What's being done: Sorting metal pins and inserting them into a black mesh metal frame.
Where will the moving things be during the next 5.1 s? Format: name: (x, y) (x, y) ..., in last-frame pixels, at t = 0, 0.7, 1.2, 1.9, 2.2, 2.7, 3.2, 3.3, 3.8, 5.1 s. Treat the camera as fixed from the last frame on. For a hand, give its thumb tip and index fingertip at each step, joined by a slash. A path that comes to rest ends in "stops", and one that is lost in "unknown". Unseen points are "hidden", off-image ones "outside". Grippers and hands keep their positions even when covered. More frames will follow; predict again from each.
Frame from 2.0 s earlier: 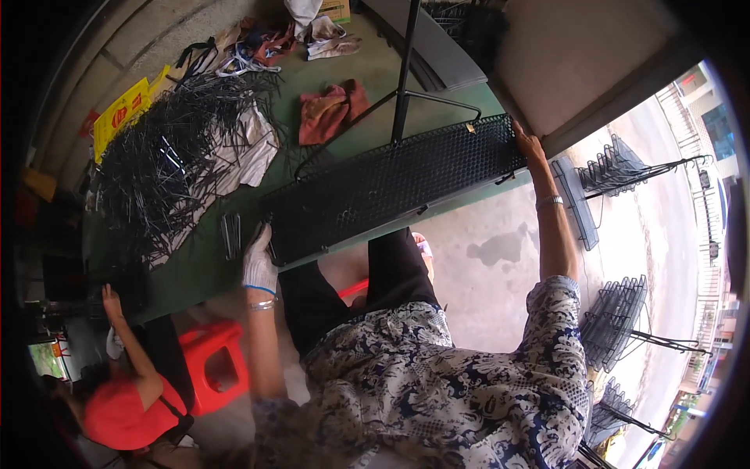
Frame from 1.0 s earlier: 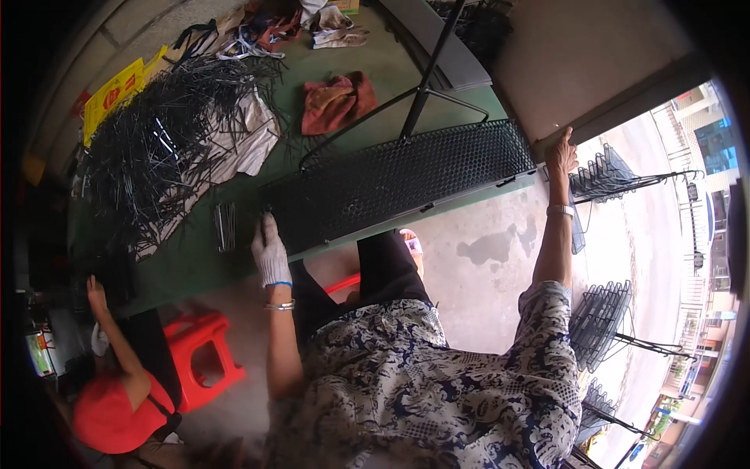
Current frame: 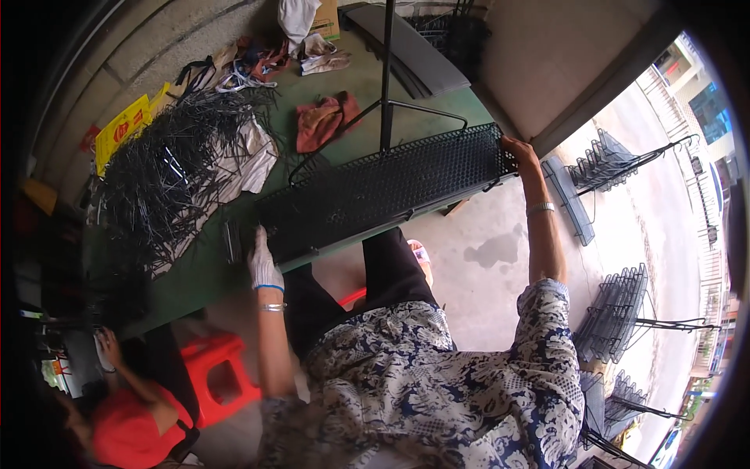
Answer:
black mesh metal frame: (389, 191) (391, 183) (369, 190) (382, 167) (351, 182) (341, 194) (327, 193) (321, 191) (350, 192) (338, 194)
reddish-brown cloth: (326, 120) (326, 120) (326, 120) (326, 120) (326, 120) (326, 120) (339, 120) (331, 110) (334, 85) (318, 119)
left hand: (257, 226)/(261, 230) (257, 216)/(260, 223) (245, 232)/(251, 235) (280, 249)/(270, 244) (283, 257)/(274, 253) (301, 261)/(291, 257) (303, 261)/(291, 252) (301, 260)/(293, 255) (305, 265)/(290, 256) (256, 240)/(232, 241)
right hand: (503, 140)/(497, 138) (497, 130)/(496, 134) (484, 127)/(487, 137) (503, 122)/(510, 121) (507, 115)/(503, 110) (318, 107)/(304, 88) (353, 117)/(346, 110) (342, 107)/(342, 101) (324, 67)/(315, 60) (281, 126)/(306, 115)

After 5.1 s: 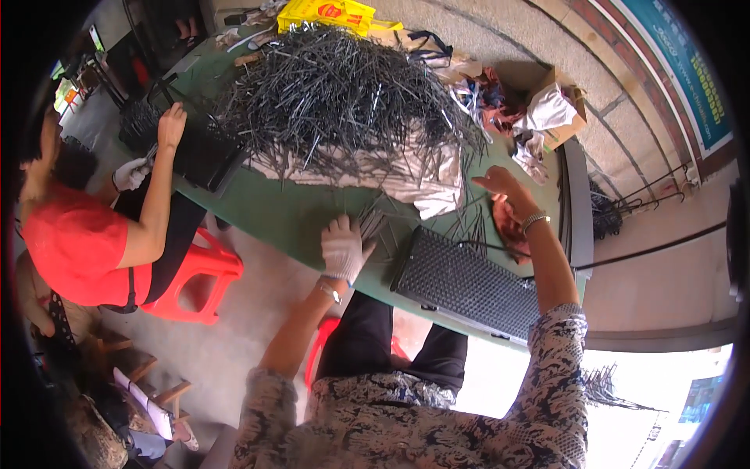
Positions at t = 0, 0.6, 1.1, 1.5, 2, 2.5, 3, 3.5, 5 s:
bunch of blue and white fabric strips: (478, 100) (478, 100) (478, 100) (473, 96) (488, 91) (471, 79) (483, 81) (495, 80) (482, 66)
left hand: (373, 242)/(355, 222) (368, 255)/(350, 236) (362, 259)/(344, 237) (364, 265)/(346, 242) (361, 273)/(344, 247) (357, 269)/(339, 245) (365, 268)/(347, 244) (356, 269)/(339, 246) (360, 258)/(344, 239)
right hand: (471, 183)/(490, 193) (419, 127)/(451, 120) (427, 125)/(436, 121) (470, 102)/(503, 107) (504, 76)/(503, 78) (462, 104)/(479, 105) (495, 97)/(499, 102) (495, 91)/(498, 89) (473, 164)/(467, 162)

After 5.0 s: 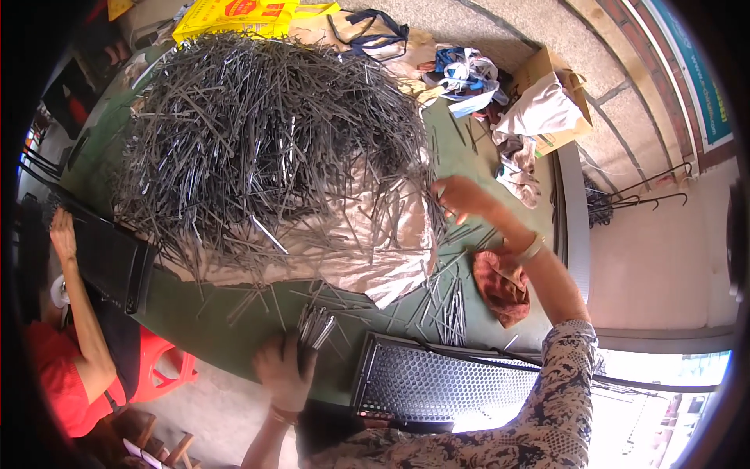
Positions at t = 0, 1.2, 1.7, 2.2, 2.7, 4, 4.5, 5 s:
small white fabric scrap: hidden hidden hidden hidden (493, 131) (493, 131) (500, 126) (475, 139)
right hand: (447, 192)/(439, 189) (504, 123)/(505, 127) (475, 146)/(484, 145) (469, 156)/(474, 158) (475, 137)/(487, 148) (479, 139)/(487, 140) (503, 126)/(506, 131) (467, 159)/(471, 160)

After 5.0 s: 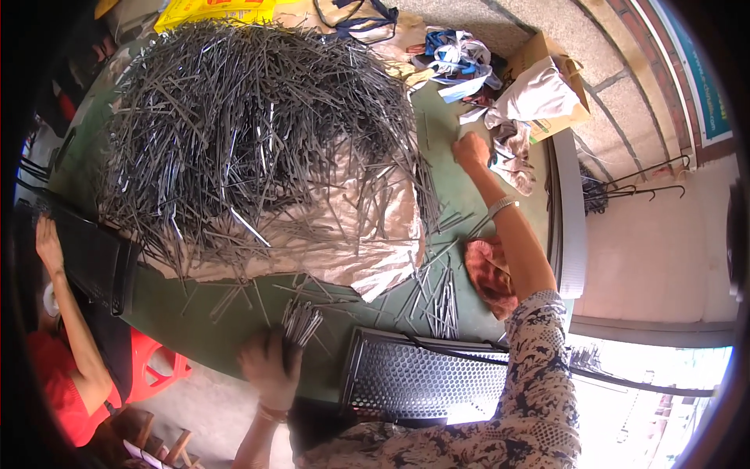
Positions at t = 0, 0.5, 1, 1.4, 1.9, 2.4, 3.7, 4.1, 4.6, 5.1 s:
small white fabric scrap: (472, 115) (472, 115) (527, 46) hidden hidden hidden hidden hidden hidden hidden
right hand: (458, 143)/(462, 145) (440, 172)/(448, 178) (510, 63)/(519, 57) (426, 121)/(435, 123) (424, 100)/(431, 102) (382, 84)/(399, 93) (357, 124)/(377, 98) (379, 120)/(396, 82) (368, 115)/(386, 79) (375, 117)/(395, 82)

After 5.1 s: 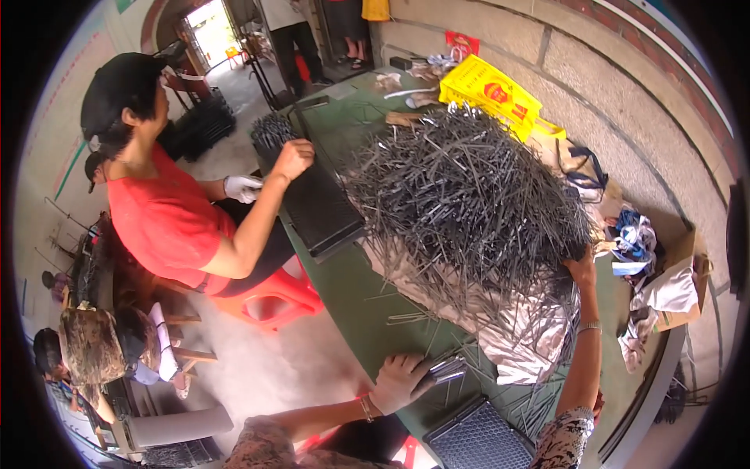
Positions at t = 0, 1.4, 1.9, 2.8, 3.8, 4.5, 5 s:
small bundle of metal pins: (445, 371) (445, 371) (445, 371) (455, 350) (454, 343) (449, 356) (450, 354)
left hand: (430, 382)/(428, 362) (430, 375)/(428, 357) (446, 377)/(435, 349) (461, 374)/(454, 341) (450, 349)/(445, 345) (442, 364)/(438, 356) (444, 358)/(440, 356)
right hand: (561, 259)/(585, 238) (571, 289)/(580, 280) (563, 354)/(570, 341) (509, 343)/(549, 321) (539, 258)/(561, 251) (528, 220)/(552, 187) (536, 211)/(550, 179)

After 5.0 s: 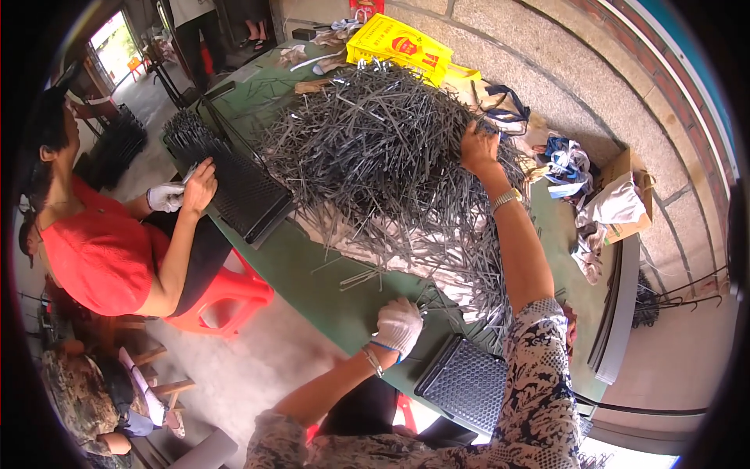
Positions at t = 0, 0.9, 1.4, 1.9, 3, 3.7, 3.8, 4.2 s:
small bundle of metal pins: (415, 310) (399, 288) (450, 277) (447, 278) (451, 260) (445, 263) (439, 267) (434, 276)
left hand: (410, 315)/(405, 313) (403, 293)/(395, 297) (441, 247)/(453, 276) (434, 255)/(454, 255) (467, 280)/(455, 256) (452, 283)/(440, 271) (446, 283)/(434, 273) (444, 285)/(431, 268)
right hand: (467, 153)/(476, 121) (491, 197)/(496, 194) (475, 277)/(476, 276) (450, 287)/(453, 268) (490, 217)/(460, 228) (426, 283)/(454, 234) (409, 283)/(440, 239) (443, 242)/(440, 258)

